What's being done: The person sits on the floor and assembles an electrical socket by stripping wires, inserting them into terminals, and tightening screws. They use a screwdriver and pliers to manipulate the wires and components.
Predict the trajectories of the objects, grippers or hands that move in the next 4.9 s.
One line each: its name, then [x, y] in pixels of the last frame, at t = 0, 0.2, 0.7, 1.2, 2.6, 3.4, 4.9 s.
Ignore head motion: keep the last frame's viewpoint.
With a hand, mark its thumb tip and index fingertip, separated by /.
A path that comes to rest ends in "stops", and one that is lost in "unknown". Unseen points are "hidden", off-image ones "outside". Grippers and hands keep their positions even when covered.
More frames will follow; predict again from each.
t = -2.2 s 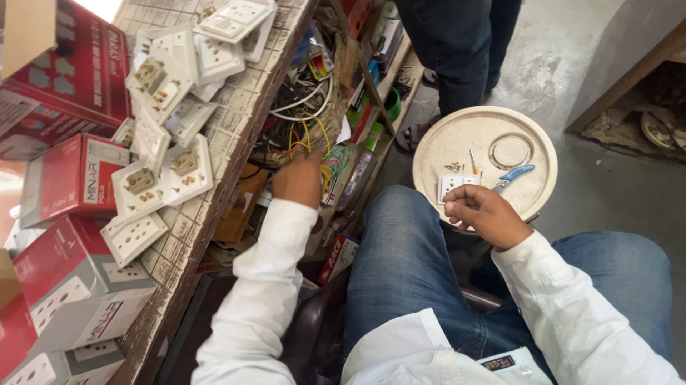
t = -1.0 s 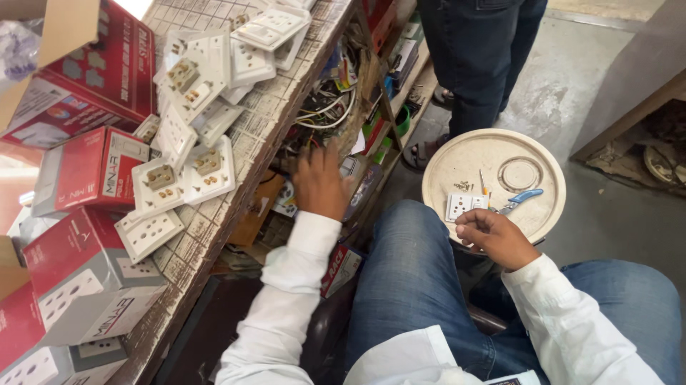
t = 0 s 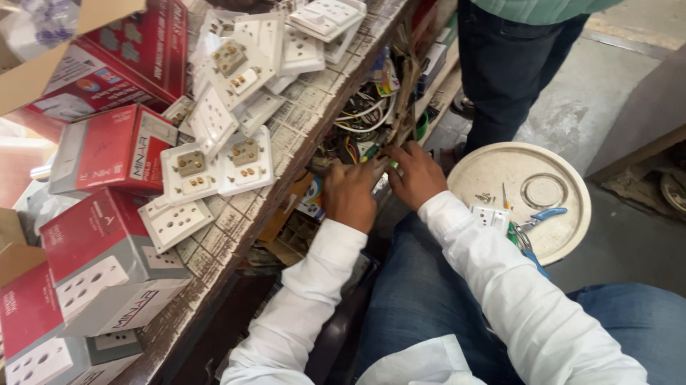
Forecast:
worn cardboard box of scrap wires: [367, 120] [372, 114] [364, 111] [362, 100] [351, 107] [371, 110] [360, 123]
left hand: [367, 180]/[374, 160] [355, 151]/[359, 131] [316, 109]/[309, 101] [373, 148]/[391, 126] [333, 116]/[315, 97] [405, 102]/[402, 69] [331, 163]/[322, 140]
right hand: [388, 169]/[385, 148] [391, 182]/[387, 145] [392, 186]/[385, 142] [384, 188]/[385, 147] [448, 236]/[445, 204] [484, 227]/[486, 217] [498, 220]/[500, 208]

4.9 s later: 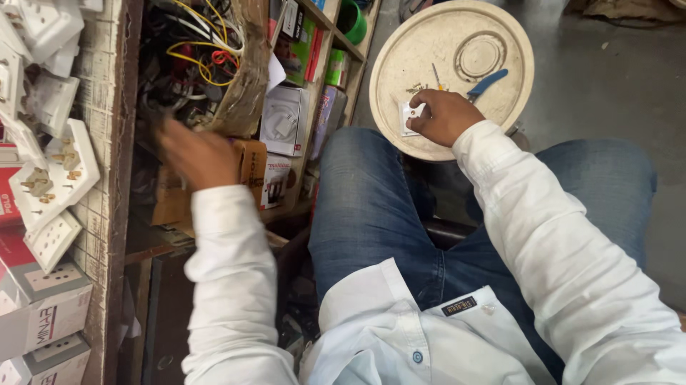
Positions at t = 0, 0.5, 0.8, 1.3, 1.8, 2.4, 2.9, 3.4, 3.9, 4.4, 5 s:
coil of yellow wire: hidden hidden [166, 107] [252, 258] [389, 196] [382, 201] [379, 204] [381, 202] [381, 198] [381, 203] [367, 184]
left hand: [202, 128]/[176, 107] [177, 133]/[167, 121] [179, 137]/[171, 125] [222, 277]/[210, 288] outside outside outside outside outside outside [327, 215]/[296, 168]
right hand: [412, 125]/[416, 108] [407, 129]/[413, 112] [403, 138]/[408, 120] [302, 253]/[280, 206] [386, 179]/[378, 177] [372, 190]/[367, 185] [371, 194]/[368, 188] [372, 193]/[368, 188] [376, 188]/[376, 182] [370, 193]/[368, 189] [377, 161]/[366, 155]

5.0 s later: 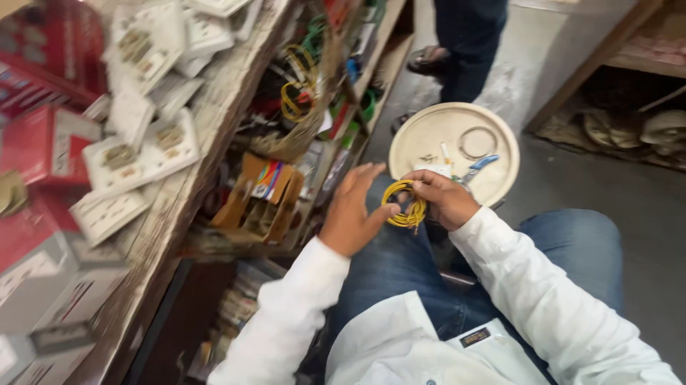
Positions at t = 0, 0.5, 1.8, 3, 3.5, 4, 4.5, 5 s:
coil of yellow wire: [404, 203] [405, 192] [407, 180] [423, 188] [410, 196] [453, 164] [421, 223] [406, 245]
left hand: [396, 204]/[382, 162] [401, 180]/[407, 170] [397, 175]/[396, 164] [403, 182]/[403, 181] [409, 187]/[396, 176] [401, 200]/[400, 201] [345, 154]/[361, 153] [382, 170]/[399, 164]
right hand: [418, 184]/[405, 180] [426, 181]/[426, 175] [411, 197]/[413, 173] [426, 174]/[424, 169] [410, 190]/[410, 174] [469, 151]/[464, 143] [420, 218]/[414, 216] [394, 223]/[387, 220]

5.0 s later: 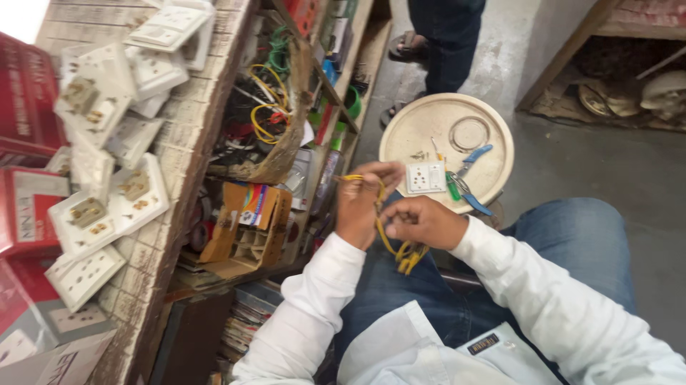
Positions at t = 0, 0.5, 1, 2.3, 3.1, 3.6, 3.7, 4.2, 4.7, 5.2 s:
coil of yellow wire: [405, 252] [414, 203] [432, 180] [402, 212] [431, 205] [429, 206] [430, 206] [430, 198] [429, 191] [410, 202]
left hand: [371, 178]/[389, 169] [411, 186]/[412, 157] [38, 267]/[40, 234] [343, 304]/[325, 279] [410, 196]/[412, 201] [407, 201]/[413, 209] [408, 202]/[415, 210] [419, 206]/[420, 199] [408, 201]/[410, 203] [368, 165]/[374, 168]
right hand: [390, 230]/[384, 227] [433, 186]/[421, 184] [440, 167]/[439, 166] [405, 200]/[403, 197] [435, 208]/[429, 203] [436, 209]/[427, 200] [442, 211]/[427, 201] [432, 202]/[427, 196] [419, 226]/[419, 221] [410, 252]/[420, 252]

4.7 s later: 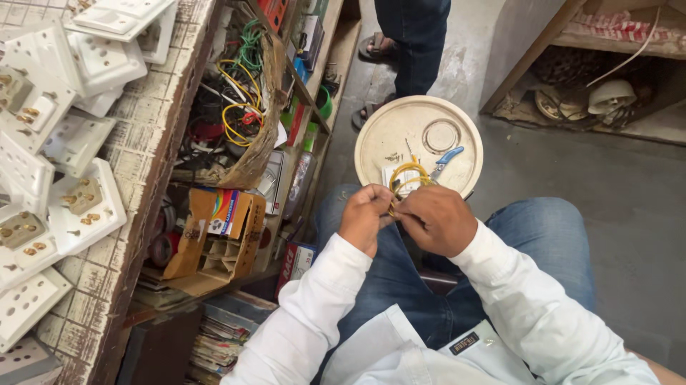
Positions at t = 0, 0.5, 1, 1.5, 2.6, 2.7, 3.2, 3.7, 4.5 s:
coil of yellow wire: [408, 182] [390, 193] [420, 178] [400, 208] [384, 198] [408, 208] [480, 213] [422, 219] [407, 202]
left hand: [387, 193]/[389, 194] [345, 158]/[351, 161] [327, 151]/[331, 153] [363, 171]/[363, 156] [378, 174]/[382, 156] [401, 197]/[395, 173] [376, 169]/[380, 157] [396, 218]/[385, 188] [403, 198]/[393, 192]
right hand: [400, 217]/[401, 211] [394, 242]/[403, 242] [415, 210]/[405, 189] [406, 196]/[394, 193] [385, 236]/[381, 234] [391, 230]/[383, 219] [403, 202]/[396, 190] [432, 168]/[437, 167] [388, 221]/[404, 164]

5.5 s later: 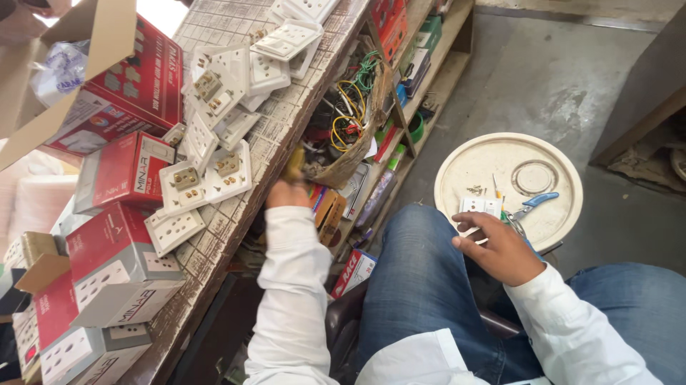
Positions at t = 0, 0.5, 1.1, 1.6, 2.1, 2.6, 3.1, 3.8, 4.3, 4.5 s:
short red wire: hidden hidden hidden hidden hidden hidden [366, 98] [380, 154] [475, 207] [466, 215]
worn cardboard box of scrap wires: [345, 126] [345, 126] [343, 119] [351, 112] [363, 100] [354, 104] [342, 128] stops
left hand: [275, 165]/[279, 161] [379, 162]/[375, 143] [347, 133]/[330, 113] [353, 127]/[328, 95] [370, 69]/[358, 44] [361, 98]/[361, 92] [348, 96]/[353, 84] [407, 168]/[414, 166] [463, 217]/[462, 210] [462, 210]/[469, 204]
right hand: [458, 243]/[458, 219] [442, 273]/[439, 245] [448, 271]/[445, 245] [437, 276]/[440, 243] [440, 272]/[443, 238] [437, 277]/[439, 243] [439, 277]/[441, 243] [458, 224]/[450, 211] [479, 215]/[470, 216] [473, 225]/[467, 227]

